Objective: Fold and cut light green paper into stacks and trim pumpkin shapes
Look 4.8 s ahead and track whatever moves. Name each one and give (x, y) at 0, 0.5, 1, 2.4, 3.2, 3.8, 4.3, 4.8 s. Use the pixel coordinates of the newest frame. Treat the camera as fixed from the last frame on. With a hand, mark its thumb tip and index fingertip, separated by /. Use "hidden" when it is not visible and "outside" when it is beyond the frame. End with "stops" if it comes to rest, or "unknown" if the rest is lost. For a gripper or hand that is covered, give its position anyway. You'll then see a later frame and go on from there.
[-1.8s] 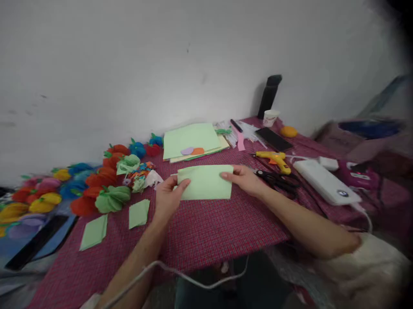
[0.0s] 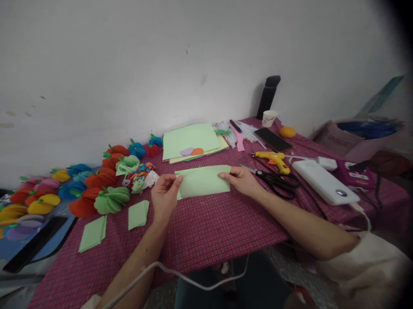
light green folded paper sheets: (203, 180) (202, 184) (201, 186) (201, 185) (203, 182) (206, 183) (209, 187) (214, 192)
left hand: (181, 179)/(177, 179) (180, 178)/(173, 173) (180, 179)/(172, 172) (178, 179)/(170, 171) (181, 179)/(171, 172) (183, 180)/(174, 170) (188, 182)/(184, 173) (189, 184)/(188, 184)
right hand: (222, 176)/(218, 179) (222, 177)/(219, 179) (224, 178)/(221, 171) (226, 181)/(222, 170) (229, 172)/(229, 170) (229, 169)/(228, 160) (229, 169)/(230, 163) (228, 172)/(230, 165)

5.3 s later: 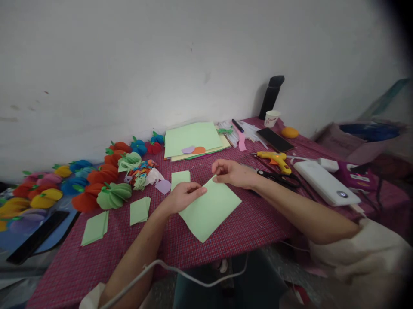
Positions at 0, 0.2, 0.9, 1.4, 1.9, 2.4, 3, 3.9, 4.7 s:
left hand: (204, 192)/(205, 198) (203, 191)/(201, 198) (203, 189)/(199, 198) (206, 192)/(198, 201) (207, 195)/(201, 203) (208, 195)/(202, 202) (208, 196)/(203, 200) (209, 196)/(204, 201) (197, 182)/(192, 192)
right hand: (215, 181)/(216, 173) (206, 183)/(205, 176) (224, 197)/(224, 196) (226, 199)/(227, 199) (219, 236)/(205, 227) (239, 255)/(216, 239) outside/(206, 258) (246, 248)/(225, 208) (217, 176)/(218, 183)

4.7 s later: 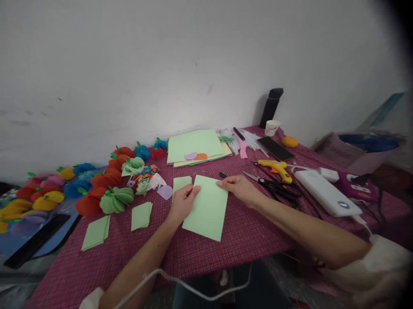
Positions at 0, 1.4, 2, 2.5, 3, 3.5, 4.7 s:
light green folded paper sheets: (207, 207) (204, 194) (198, 189) (195, 189) (206, 181) (209, 174) (212, 202)
left hand: (198, 188)/(194, 198) (195, 184)/(199, 184) (189, 181)/(193, 181) (187, 181)/(190, 181) (187, 180)/(202, 185) (203, 190)/(206, 194) (201, 189)/(204, 193)
right hand: (219, 182)/(219, 190) (216, 188)/(215, 195) (214, 199)/(219, 204) (216, 204)/(217, 207) (218, 186)/(218, 192) (221, 180)/(221, 185) unknown

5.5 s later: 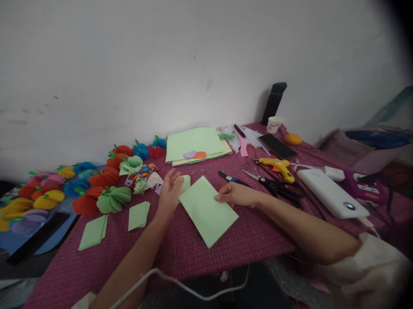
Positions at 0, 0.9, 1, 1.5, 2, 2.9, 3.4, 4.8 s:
light green folded paper sheets: (208, 210) (204, 229) (205, 227) (204, 206) (210, 192) (212, 193) (212, 193) hidden
blue and black utility knife: (240, 184) (240, 184) (240, 184) (240, 184) (240, 184) (252, 187) (256, 213) (249, 205)
left hand: (184, 179)/(180, 170) (208, 204)/(208, 209) (202, 201)/(203, 206) (183, 175)/(182, 180) (227, 218)/(226, 189) (214, 219)/(218, 193) (214, 206)/(216, 206) unknown
right hand: (215, 199)/(219, 207) (220, 214)/(226, 220) (223, 212)/(227, 219) (225, 196)/(233, 202) (221, 191)/(223, 197) (251, 193)/(241, 181) (262, 222)/(244, 209) (253, 212)/(241, 200)

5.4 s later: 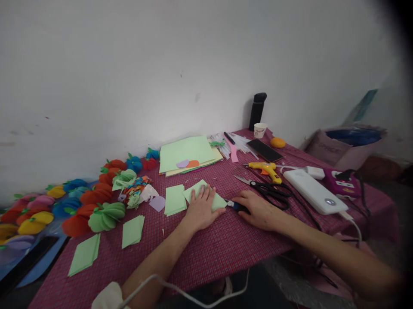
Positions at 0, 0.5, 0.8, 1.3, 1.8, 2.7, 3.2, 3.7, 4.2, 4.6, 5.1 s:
blue and black utility knife: (237, 207) (235, 205) (236, 203) (232, 202) (231, 200) (228, 196) (226, 195) (228, 194) (223, 192) (224, 191) (221, 188)
right hand: (241, 213)/(231, 202) (237, 210)/(228, 200) (238, 208)/(229, 199) (232, 207)/(224, 198) (232, 205)/(225, 196) (229, 200)/(223, 194) (226, 199)/(220, 193) (227, 198)/(221, 191) (223, 195)/(217, 189) (224, 195)/(218, 188) (220, 191)/(215, 185)

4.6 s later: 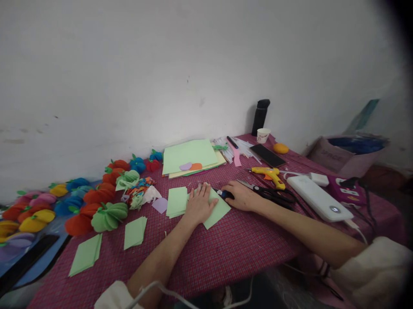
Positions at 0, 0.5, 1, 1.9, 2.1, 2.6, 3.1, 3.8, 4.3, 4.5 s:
light green folded paper sheets: (210, 205) (210, 206) (209, 206) (209, 206) (209, 205) (208, 204) (213, 182) (202, 186) (203, 195) (204, 194)
blue and black utility knife: (228, 195) (225, 191) (222, 191) (230, 183) (233, 179) (241, 183) stops
right hand: (227, 198)/(221, 192) (224, 195)/(219, 188) (220, 193)/(216, 187) (226, 185)/(225, 179) (228, 180)/(228, 174) (213, 207)/(211, 189) (221, 177)/(221, 176) (215, 181)/(213, 183) (212, 191)/(212, 196) (213, 190)/(210, 194)

